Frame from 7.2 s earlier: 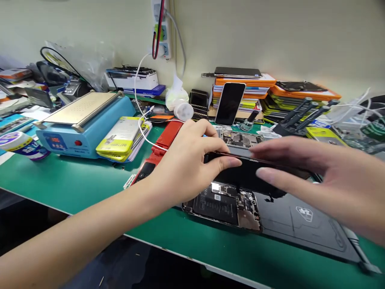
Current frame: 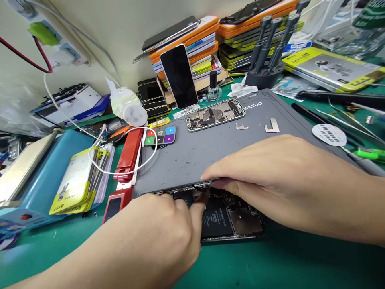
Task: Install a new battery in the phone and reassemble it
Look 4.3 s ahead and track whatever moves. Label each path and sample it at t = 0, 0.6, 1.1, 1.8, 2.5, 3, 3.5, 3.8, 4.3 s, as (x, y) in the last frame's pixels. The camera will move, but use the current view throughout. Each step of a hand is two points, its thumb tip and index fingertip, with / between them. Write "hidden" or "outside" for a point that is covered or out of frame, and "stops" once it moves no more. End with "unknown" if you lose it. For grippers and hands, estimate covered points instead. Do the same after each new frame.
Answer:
black phone display panel: hidden (193, 184) (191, 184) (191, 185) (191, 184) (190, 183) (201, 184) (201, 187) (200, 188)
left hand: (180, 224)/(189, 216) (182, 230)/(199, 215) (173, 223)/(204, 210) (186, 229)/(202, 217) unknown

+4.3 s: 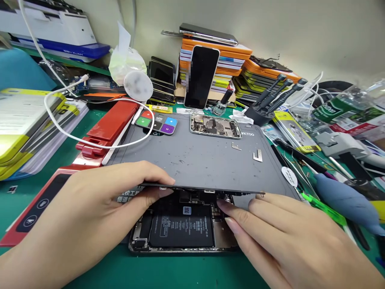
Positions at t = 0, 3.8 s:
left hand: (154, 182)/(169, 182) (165, 183)/(170, 176)

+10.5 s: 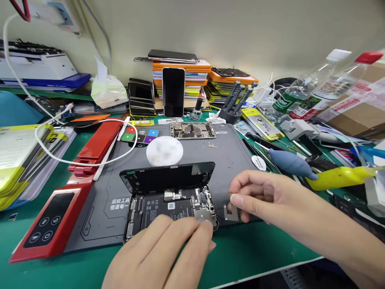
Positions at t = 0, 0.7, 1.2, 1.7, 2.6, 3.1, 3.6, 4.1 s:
L-shaped metal shield plate: (231, 213) (213, 203) (202, 196) (201, 198) (199, 200) stops
right hand: (224, 199)/(231, 198) (216, 194)/(223, 202) (214, 186)/(207, 196) (213, 185)/(206, 194) (209, 185)/(203, 195) (209, 185)/(203, 193) (211, 187)/(203, 193) (211, 187)/(203, 193)

